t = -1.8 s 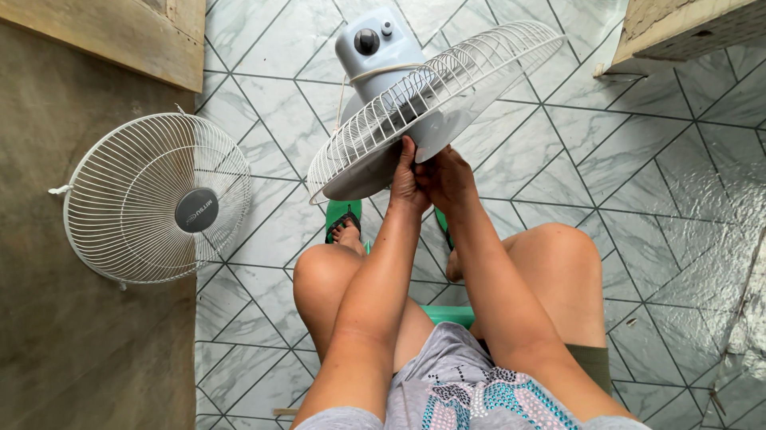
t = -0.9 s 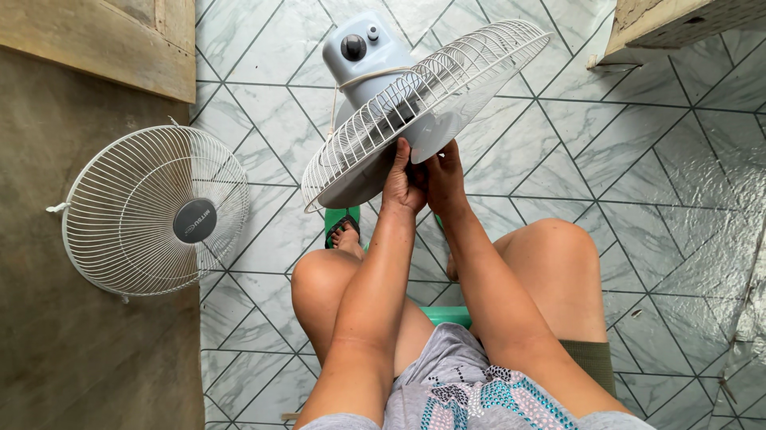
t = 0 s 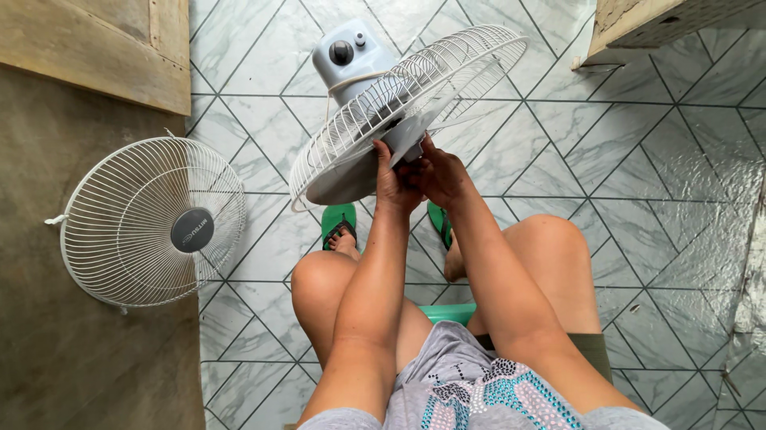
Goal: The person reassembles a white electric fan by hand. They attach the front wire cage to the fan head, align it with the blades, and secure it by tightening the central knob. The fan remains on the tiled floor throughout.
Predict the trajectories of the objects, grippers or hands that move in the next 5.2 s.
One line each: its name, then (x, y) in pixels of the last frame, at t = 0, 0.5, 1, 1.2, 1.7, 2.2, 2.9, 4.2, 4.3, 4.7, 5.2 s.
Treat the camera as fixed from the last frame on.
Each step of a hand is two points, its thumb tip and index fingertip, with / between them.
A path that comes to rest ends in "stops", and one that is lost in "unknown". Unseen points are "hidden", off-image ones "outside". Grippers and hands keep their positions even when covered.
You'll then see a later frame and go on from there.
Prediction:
left hand: (373, 144)/(415, 147) (379, 141)/(415, 142) (384, 144)/(409, 136) (384, 143)/(408, 135) (388, 173)/(406, 174) (411, 218)/(400, 218) (406, 172)/(414, 171) (398, 136)/(395, 126) stops
right hand: (431, 137)/(410, 147) (414, 151)/(404, 159) (413, 153)/(414, 151) (412, 155)/(414, 152) (443, 160)/(449, 124) (411, 198)/(403, 179) (434, 137)/(413, 143) (407, 148)/(423, 147) (408, 149)/(423, 148) (408, 148)/(423, 145) (404, 147)/(413, 148)

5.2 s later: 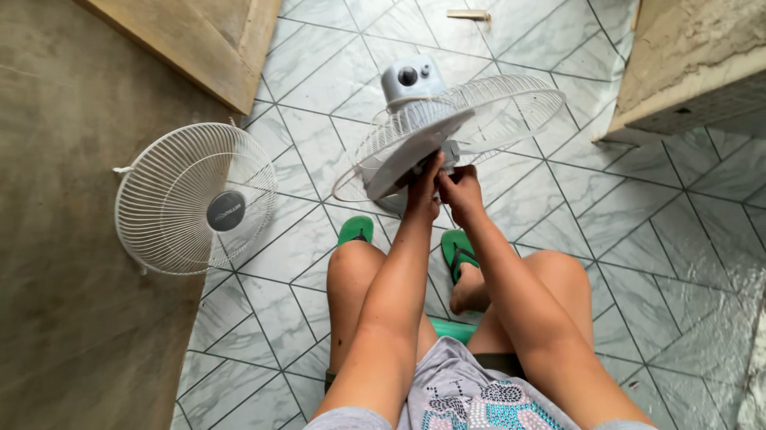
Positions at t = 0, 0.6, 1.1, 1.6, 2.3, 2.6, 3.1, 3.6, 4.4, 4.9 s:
white wire front fan cage: (195, 198) (195, 198) (195, 198) (195, 198) (195, 198) (195, 198) (208, 194) (212, 205) (169, 305) (317, 303)
left hand: (439, 158)/(432, 156) (436, 155)/(436, 160) (442, 155)/(436, 157) (446, 159)/(437, 154) (370, 185)/(368, 184) (240, 208)/(226, 214) (214, 204)/(174, 195) (207, 197)/(157, 198) (126, 305)/(98, 336) outside
right hand: (439, 171)/(445, 176) (456, 161)/(442, 179) (443, 169)/(443, 180) (440, 179)/(442, 183) (361, 200)/(358, 198) (274, 223)/(280, 221) (271, 234)/(280, 228) (266, 236)/(276, 227) (284, 206)/(289, 189) (506, 231)/(518, 192)

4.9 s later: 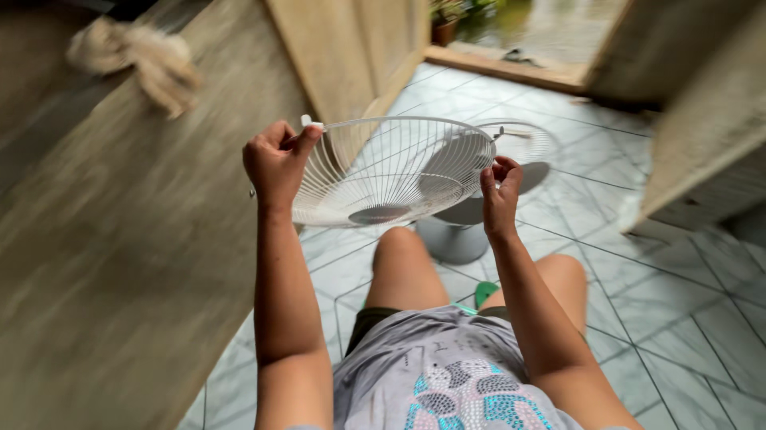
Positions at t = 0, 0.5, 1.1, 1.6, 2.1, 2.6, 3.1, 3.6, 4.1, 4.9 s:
white wire front fan cage: (385, 173) (484, 179) (504, 214) (461, 221) (474, 223) (485, 214) (486, 203) (479, 200) stops
left hand: (321, 125)/(289, 154) (403, 118)/(402, 126) (475, 173)/(480, 182) (523, 197)/(523, 168) (391, 196)/(394, 192) (386, 192)/(395, 203) (419, 175)/(413, 197) (439, 158)/(429, 181) (494, 161)/(475, 130) (539, 178)/(538, 138)
right hand: (487, 170)/(496, 160) (590, 199)/(586, 178) (591, 214)/(613, 209) (543, 186)/(542, 202) (570, 197)/(568, 202) (575, 210)/(570, 210) (578, 208)/(576, 204) (568, 200)/(564, 200) (565, 219)/(542, 214) (533, 156)/(541, 172)

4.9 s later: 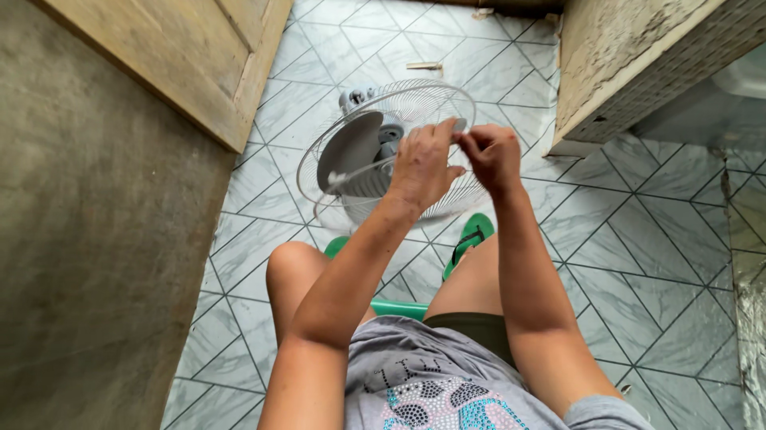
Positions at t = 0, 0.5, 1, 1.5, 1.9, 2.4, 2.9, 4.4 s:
white wire front fan cage: (401, 193) (410, 175) (419, 173) (398, 203) (410, 199) (412, 206) (410, 204) (381, 151)
left hand: (468, 169)/(458, 117) (281, 188)/(289, 184) (343, 156)/(324, 190) (436, 190)/(413, 191) (332, 203)/(312, 201) (349, 232)/(344, 226) (346, 230)/(343, 226) (371, 162)/(304, 123)
right hand: (457, 132)/(471, 148) (521, 126)/(511, 145) (509, 163)/(494, 167) (469, 151)/(463, 166) (505, 158)/(503, 173) (493, 164)/(491, 181) (490, 161)/(489, 180) (453, 64)/(456, 98)

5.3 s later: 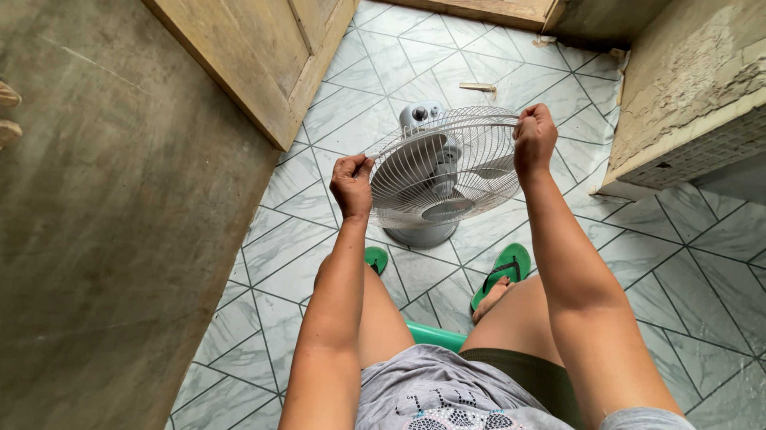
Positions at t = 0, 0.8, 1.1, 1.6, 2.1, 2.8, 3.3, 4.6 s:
white wire front fan cage: (445, 173) (447, 177) (449, 176) (451, 169) (450, 172) (447, 163) (449, 183) (464, 176)
left hand: (371, 159)/(366, 158) (373, 158)/(366, 157) (372, 157)/(366, 157) (373, 156)/(367, 155) (375, 156)/(368, 156) (373, 148)/(365, 148) (373, 164)/(367, 168) (400, 162)/(379, 151)
right hand: (527, 120)/(521, 122) (473, 125)/(478, 114) (489, 159)/(500, 159) (456, 185)/(461, 178) (475, 205)/(467, 207) (494, 206)/(476, 209) (491, 221)/(468, 222) (420, 230)/(424, 215)

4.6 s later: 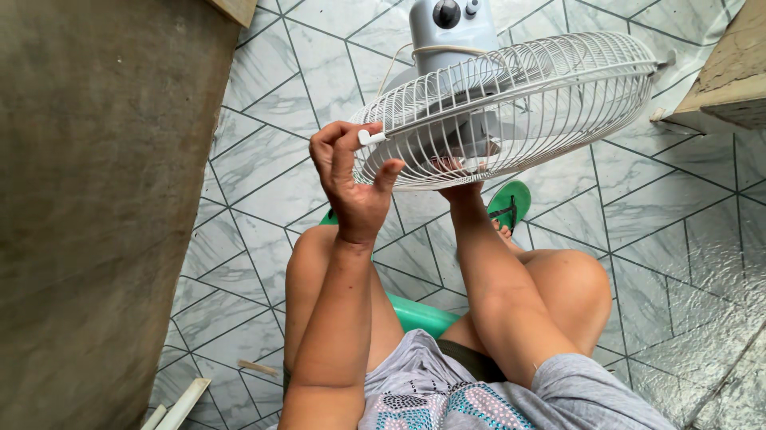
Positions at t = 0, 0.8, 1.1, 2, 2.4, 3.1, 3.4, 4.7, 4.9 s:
white wire front fan cage: (503, 129) (512, 139) (506, 142) (498, 134) (491, 139) (499, 156) (492, 170) (494, 171) (495, 176)
electric fan with grey blades and rear cage: (469, 90) (471, 100) (470, 109) (465, 95) (464, 99) (487, 124) (485, 140) (477, 140) (478, 143)
left hand: (407, 161)/(371, 129) (389, 160)/(376, 152) (387, 167)/(377, 155) (371, 152)/(374, 148) (373, 145)/(372, 145) (367, 141)/(368, 144) (356, 136)/(358, 144) (355, 129)/(353, 126) (363, 136)/(359, 129)
right hand: (425, 166)/(433, 147) (428, 168)/(435, 148) (432, 171)/(438, 156) (436, 171)/(444, 164) (438, 168)/(442, 162) (642, 96)/(655, 78) (639, 93)/(651, 94) (673, 101)/(670, 118) (673, 96)/(678, 114)

